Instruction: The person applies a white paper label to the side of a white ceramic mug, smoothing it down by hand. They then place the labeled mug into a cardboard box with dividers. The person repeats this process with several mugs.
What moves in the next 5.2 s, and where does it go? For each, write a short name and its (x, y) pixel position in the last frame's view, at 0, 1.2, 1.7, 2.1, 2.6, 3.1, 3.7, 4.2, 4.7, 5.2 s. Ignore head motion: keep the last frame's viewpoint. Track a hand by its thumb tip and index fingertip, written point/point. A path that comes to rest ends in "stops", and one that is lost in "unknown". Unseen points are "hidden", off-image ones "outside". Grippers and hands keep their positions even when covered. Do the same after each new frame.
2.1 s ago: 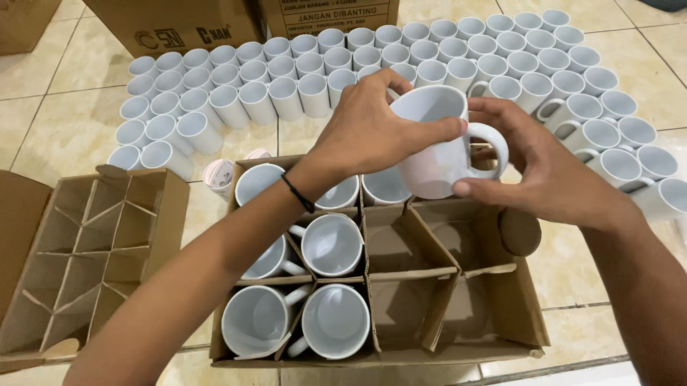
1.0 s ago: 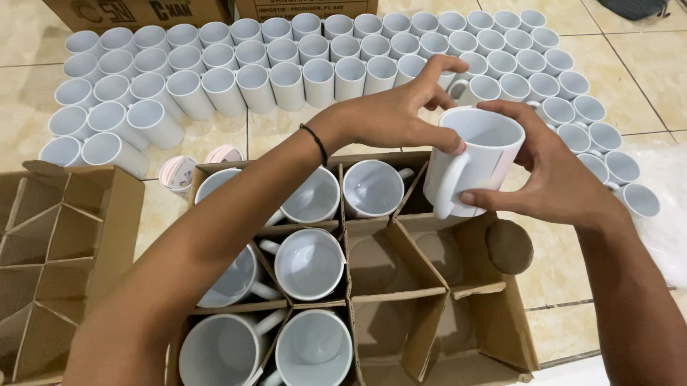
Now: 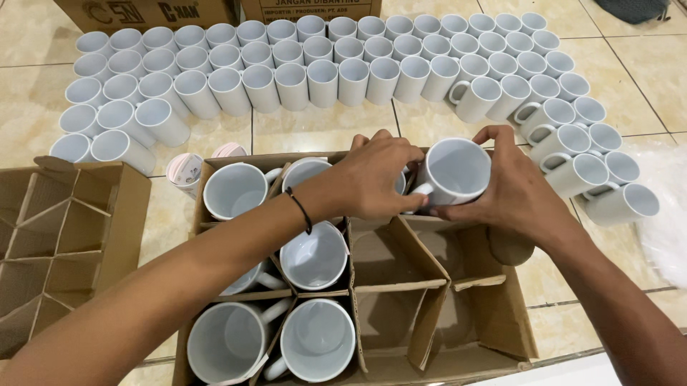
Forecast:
white ceramic mug with label: (453, 175) (444, 184) (433, 185) stops
black tape dispenser: hidden hidden hidden (500, 252) (477, 236) (508, 188) (431, 142) (408, 162) (412, 159) (473, 144)
left hand: (428, 204)/(411, 190) (421, 214)/(421, 174) (472, 203)/(476, 152) (526, 172)/(512, 153) (471, 185)/(452, 176) (515, 115)/(500, 103) (375, 169)/(377, 92) (344, 173)/(361, 132) (365, 167)/(386, 120) (435, 118)/(477, 67)
right hand: (441, 221)/(480, 153) (469, 224)/(460, 166) (502, 192)/(485, 148) (518, 224)/(529, 196) (465, 268)/(483, 238) (503, 228)/(526, 202) (442, 197)/(475, 166) (433, 205)/(450, 166) (443, 220)/(457, 155) (447, 215)/(514, 188)

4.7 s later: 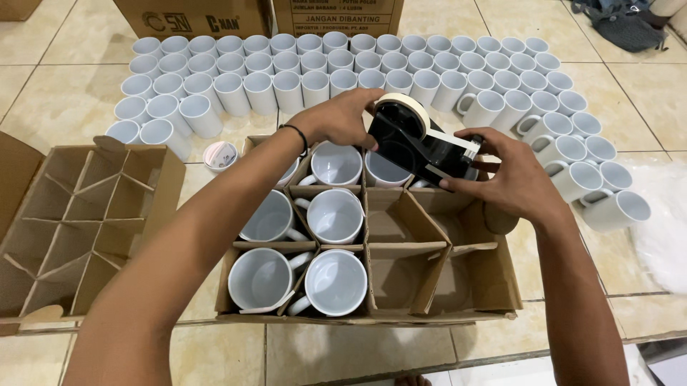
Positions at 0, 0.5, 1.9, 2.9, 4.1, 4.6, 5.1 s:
black tape dispenser: (421, 143) (472, 130) (467, 158) stops
white ceramic mug: (201, 115) (201, 115) (201, 115) (201, 115) (206, 113) (209, 68) (274, 21)
left hand: (380, 153)/(400, 115) (442, 114)/(478, 73) (464, 87)/(478, 62) (244, 79)/(249, 78) (199, 120)/(206, 117) (198, 84)/(204, 81) outside/(252, 16)
right hand: (445, 193)/(458, 140) (449, 186)/(504, 165) (493, 208)/(501, 175) (252, 83)/(260, 54) (220, 129)/(213, 107) (199, 103)/(205, 76) (259, 28)/outside

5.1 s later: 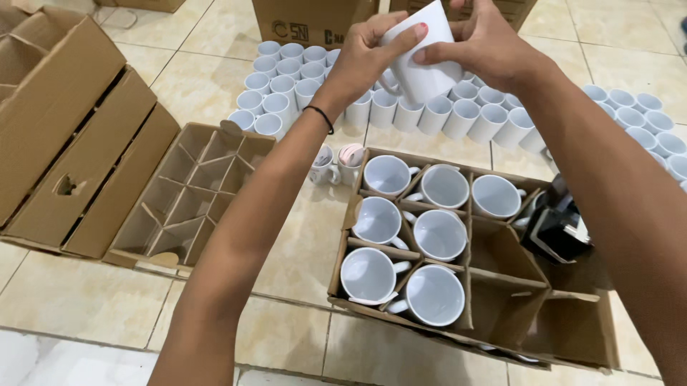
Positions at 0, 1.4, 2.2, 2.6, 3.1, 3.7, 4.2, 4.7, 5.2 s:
white ceramic mug: (424, 56) (438, 112) (367, 98) (383, 96) (400, 96) (431, 126) (491, 163) (498, 174) (515, 199)
pinkish-white paper label: hidden hidden hidden hidden hidden (515, 69) (514, 141) (502, 176) (518, 209)
left hand: (422, 35)/(418, 53) (425, 98)/(397, 88) (353, 85)/(338, 94) (372, 82)/(355, 92) (389, 87)/(368, 92) (435, 125)/(409, 111) (499, 188)/(464, 156) (488, 190)/(471, 156) (506, 204)/(494, 176)
right hand: (420, 63)/(446, 15) (497, 60)/(430, 126) (390, 101)/(383, 107) (410, 139)/(405, 138) (401, 91)/(394, 91) (528, 100)/(525, 88) (510, 203)/(498, 157) (524, 194)/(521, 172) (535, 251)/(534, 201)

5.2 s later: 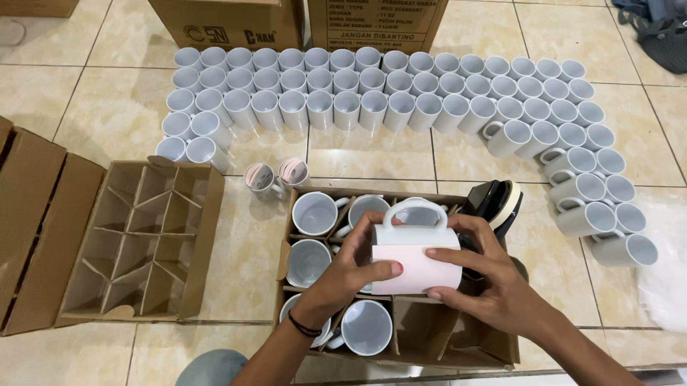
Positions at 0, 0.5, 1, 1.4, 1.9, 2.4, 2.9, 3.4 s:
pinkish-white paper label: (415, 269) (408, 277) (415, 259) (425, 255) (424, 256) (421, 258) stops
left hand: (400, 274)/(395, 235) (387, 283)/(386, 243) (395, 288)/(369, 209) (403, 291)/(400, 235) stops
right hand: (435, 301)/(428, 260) (428, 320)/(435, 263) (433, 302)/(442, 246) (443, 302)/(454, 242) (440, 301)/(452, 244) (441, 306)/(449, 247) (449, 295)/(446, 250) (448, 291)/(444, 247)

